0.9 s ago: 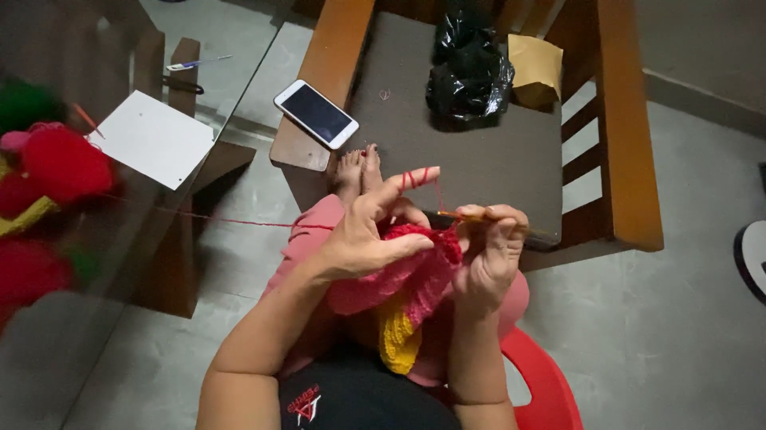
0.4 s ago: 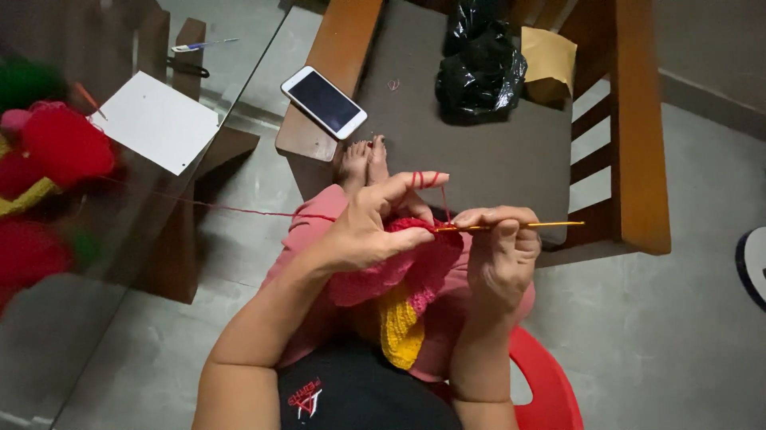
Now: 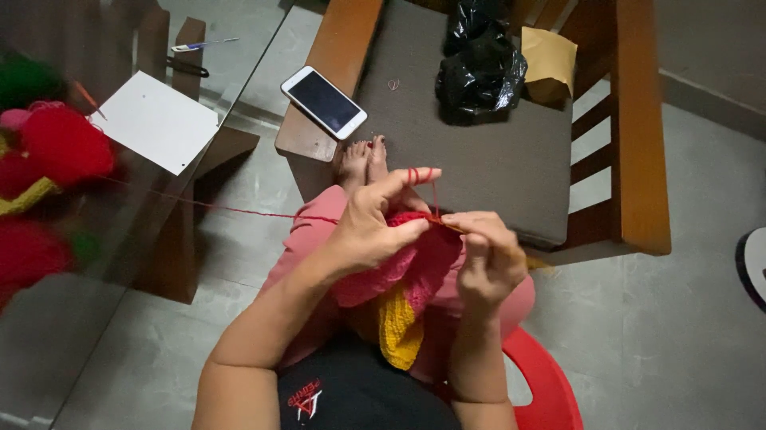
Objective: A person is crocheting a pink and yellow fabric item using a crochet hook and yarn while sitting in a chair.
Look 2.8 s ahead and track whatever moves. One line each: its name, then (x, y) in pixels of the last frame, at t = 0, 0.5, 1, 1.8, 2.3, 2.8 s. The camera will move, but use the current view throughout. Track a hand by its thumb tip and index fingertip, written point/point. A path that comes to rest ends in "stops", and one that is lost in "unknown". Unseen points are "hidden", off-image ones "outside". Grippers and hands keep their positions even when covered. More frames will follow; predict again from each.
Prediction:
gold crochet hook: (491, 242) (463, 246) (514, 250) (509, 238) (477, 238) (470, 235)
left hand: (428, 227)/(441, 166) (445, 235)/(444, 169) (436, 216)/(437, 180) (431, 253)/(441, 202) (453, 259)/(436, 160) (443, 235)/(444, 161)
right hand: (472, 235)/(459, 228) (448, 236)/(451, 232) (507, 248)/(490, 240) (516, 234)/(495, 233) (489, 247)/(473, 231) (479, 248)/(470, 235)

